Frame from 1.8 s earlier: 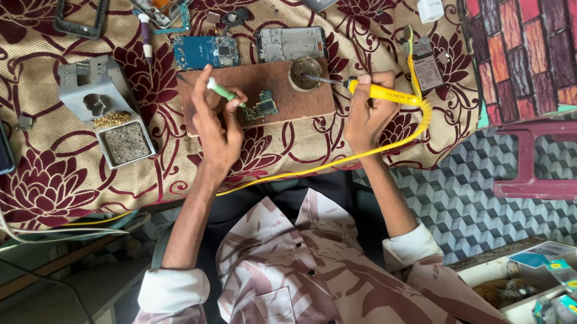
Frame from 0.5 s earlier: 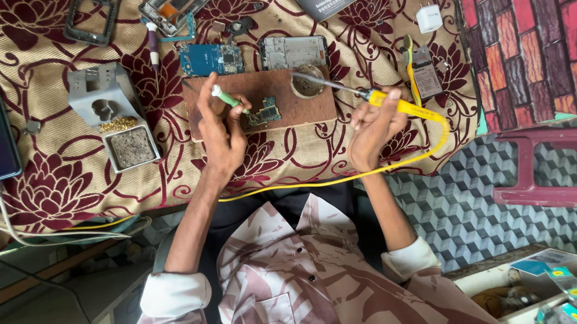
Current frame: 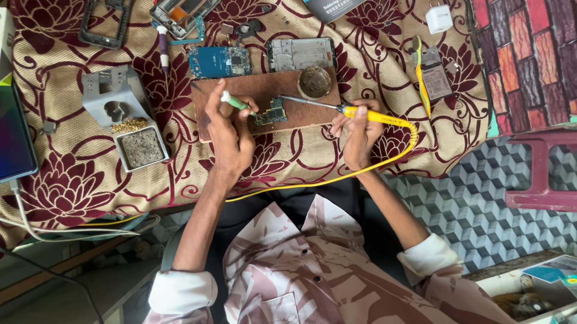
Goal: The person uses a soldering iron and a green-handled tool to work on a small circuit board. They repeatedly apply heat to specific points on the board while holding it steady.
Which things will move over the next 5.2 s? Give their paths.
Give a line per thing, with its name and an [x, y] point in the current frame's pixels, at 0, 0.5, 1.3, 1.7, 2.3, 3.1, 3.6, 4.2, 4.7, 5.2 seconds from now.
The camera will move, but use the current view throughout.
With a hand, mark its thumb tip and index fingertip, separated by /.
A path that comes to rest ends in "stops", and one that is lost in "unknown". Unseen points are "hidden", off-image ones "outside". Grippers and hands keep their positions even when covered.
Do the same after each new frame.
yellow soldering iron: [355, 112] [407, 86] [451, 52] [436, 37] [440, 29] [424, 20] [455, 37] [459, 38] [465, 23] [439, 34]
green-handled screwdriver: [237, 103] [307, 64] [373, 28] [363, 14] [371, 5] [354, 42] [352, 35] [368, 23] [368, 14] [370, 6]
left hand: [234, 115]/[221, 80] [302, 75]/[299, 39] [366, 42]/[373, 6] [357, 26]/outside [363, 18]/outside [346, 55]/[350, 24] [345, 47]/[347, 18] [364, 31]/[366, 5] [363, 23]/outside [367, 13]/outside
right hand: [362, 108]/[350, 105] [408, 83]/[405, 79] [455, 49]/[448, 48] [439, 33]/[433, 33] [440, 25]/[436, 24] [413, 18]/[419, 28] [460, 34]/[455, 31] [465, 35]/[462, 34] [464, 27]/[467, 26] [445, 27]/[442, 33]

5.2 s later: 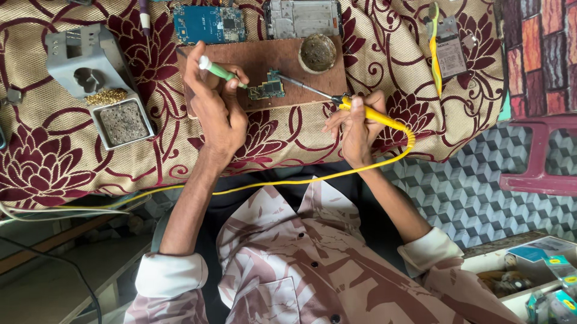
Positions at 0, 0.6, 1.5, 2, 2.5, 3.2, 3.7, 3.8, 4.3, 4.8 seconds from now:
yellow soldering iron: [354, 106] [354, 96] [355, 105] [327, 120] [328, 130] [356, 127] [359, 127] [357, 128] [371, 122] [368, 116]
green-handled screwdriver: [221, 72] [224, 56] [232, 52] [224, 53] [219, 62] [214, 73] [216, 73] [214, 73] [222, 75] [220, 64]
small green circuit board: [267, 88] [267, 88] [267, 88] [273, 75] [272, 79] [268, 81] [268, 81] [268, 80] [267, 65] [267, 65]
left hand: [224, 78]/[201, 50] [228, 60]/[204, 32] [234, 59]/[210, 29] [224, 67]/[199, 28] [220, 72]/[189, 35] [221, 72]/[184, 46] [225, 68]/[189, 47] [225, 69]/[188, 48] [240, 73]/[194, 47] [237, 63]/[192, 38]
right hand: [360, 99]/[361, 103] [356, 89]/[358, 95] [353, 99]/[358, 102] [323, 124]/[336, 136] [331, 135]/[347, 149] [358, 128]/[364, 126] [361, 127]/[368, 129] [359, 128]/[366, 130] [371, 126]/[376, 117] [362, 124]/[377, 115]

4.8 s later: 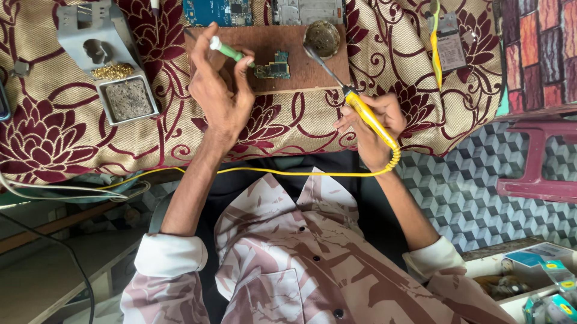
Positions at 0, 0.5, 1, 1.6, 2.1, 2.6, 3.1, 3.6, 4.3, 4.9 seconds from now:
yellow soldering iron: [356, 102] [373, 76] [364, 76] [355, 79] [364, 75] [381, 63] [397, 60] [382, 57] [380, 48] [379, 50]
green-handled screwdriver: [231, 52] [232, 47] [235, 31] [230, 22] [232, 20] [223, 12] [209, 17] [210, 7] outside outside
left hand: [245, 53]/[209, 29] [247, 46]/[213, 19] [252, 33]/outside [248, 24]/outside [251, 23]/outside [242, 13]/outside [228, 18]/outside [226, 10]/outside [231, 2]/outside outside
right hand: [351, 108]/[363, 101] [379, 66]/[379, 82] [370, 69]/[368, 70] [361, 77]/[365, 74] [372, 74]/[375, 71] [382, 69]/[385, 52] [415, 49]/[399, 52] [395, 48]/[389, 50] [394, 40]/[387, 44] [388, 40]/[387, 45]

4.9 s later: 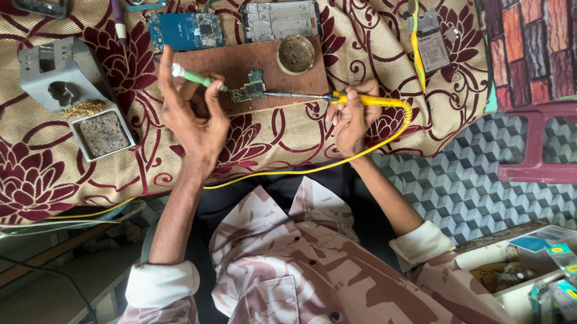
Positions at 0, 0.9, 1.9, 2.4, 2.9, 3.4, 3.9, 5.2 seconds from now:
yellow soldering iron: [348, 99] [314, 102] [313, 103] [382, 84] [354, 72] [345, 77] [361, 82] [343, 100]
green-handled screwdriver: [197, 78] [177, 85] [184, 92] [177, 87] [173, 73] [173, 73] [175, 78] [182, 63]
left hand: [213, 75]/[164, 50] [197, 80]/[140, 56] [194, 95]/[147, 59] [194, 92]/[139, 57] [189, 78]/[133, 41] [187, 77]/[134, 43] [191, 82]/[135, 43] [198, 66]/[147, 33]
right hand: [354, 92]/[355, 94] [304, 89]/[317, 103] [294, 90]/[312, 106] [389, 77]/[389, 88] [361, 58]/[365, 73] [345, 64]/[351, 77] [374, 77]/[368, 78] [353, 89]/[341, 94]

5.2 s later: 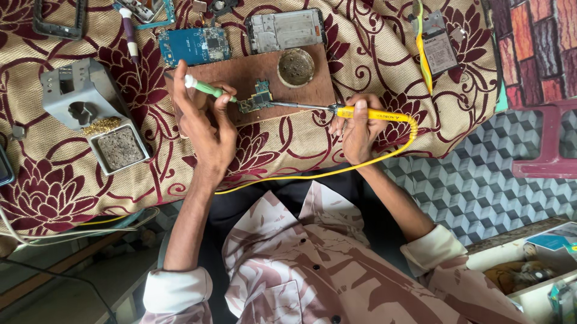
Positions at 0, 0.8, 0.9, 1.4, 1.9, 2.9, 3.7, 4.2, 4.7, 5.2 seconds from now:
yellow soldering iron: [352, 112] [317, 108] [315, 103] [305, 115] [319, 119] [318, 117] [356, 123] [344, 117] [358, 107] [361, 115]
green-handled screwdriver: [208, 89] [204, 93] [205, 95] [206, 98] [206, 103] [204, 103] [203, 110] [198, 106] [197, 104] [197, 99]
left hand: [221, 90]/[180, 67] [218, 96]/[177, 71] [216, 95]/[175, 71] [217, 100]/[177, 77] [217, 105]/[177, 84] [215, 106]/[177, 85] [214, 114]/[173, 93] [212, 110]/[166, 86] [207, 106]/[165, 86] [208, 103]/[167, 80]
right hand: [361, 103]/[350, 107] [302, 92]/[309, 102] [295, 86]/[306, 100] [283, 93]/[307, 118] [301, 99]/[318, 122] [300, 102]/[315, 121] [361, 109]/[361, 127] [349, 104]/[353, 123] [352, 114]/[359, 97] [373, 112]/[359, 108]

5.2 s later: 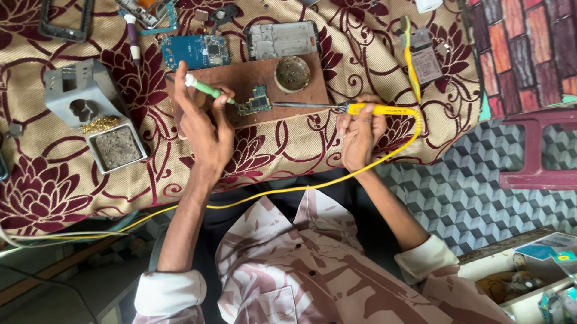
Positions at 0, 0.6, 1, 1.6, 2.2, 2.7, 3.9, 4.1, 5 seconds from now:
yellow soldering iron: [360, 109] [351, 112] [347, 111] [348, 115] [346, 117] [335, 115] [307, 74] [312, 89] [344, 111]
green-handled screwdriver: [207, 89] [212, 81] [211, 79] [212, 79] [209, 83] [202, 82] stops
left hand: [217, 94]/[181, 69] [223, 83]/[187, 58] [222, 82]/[185, 57] [225, 86]/[186, 60] [220, 88]/[183, 64] [212, 87]/[175, 63] stops
right hand: [372, 105]/[358, 103] [354, 108]/[344, 104] [349, 108]/[341, 104] [347, 113]/[341, 107] [346, 113]/[342, 109] [333, 108]/[333, 107] [292, 67]/[303, 82] [295, 77]/[307, 94] [355, 105]/[345, 103]

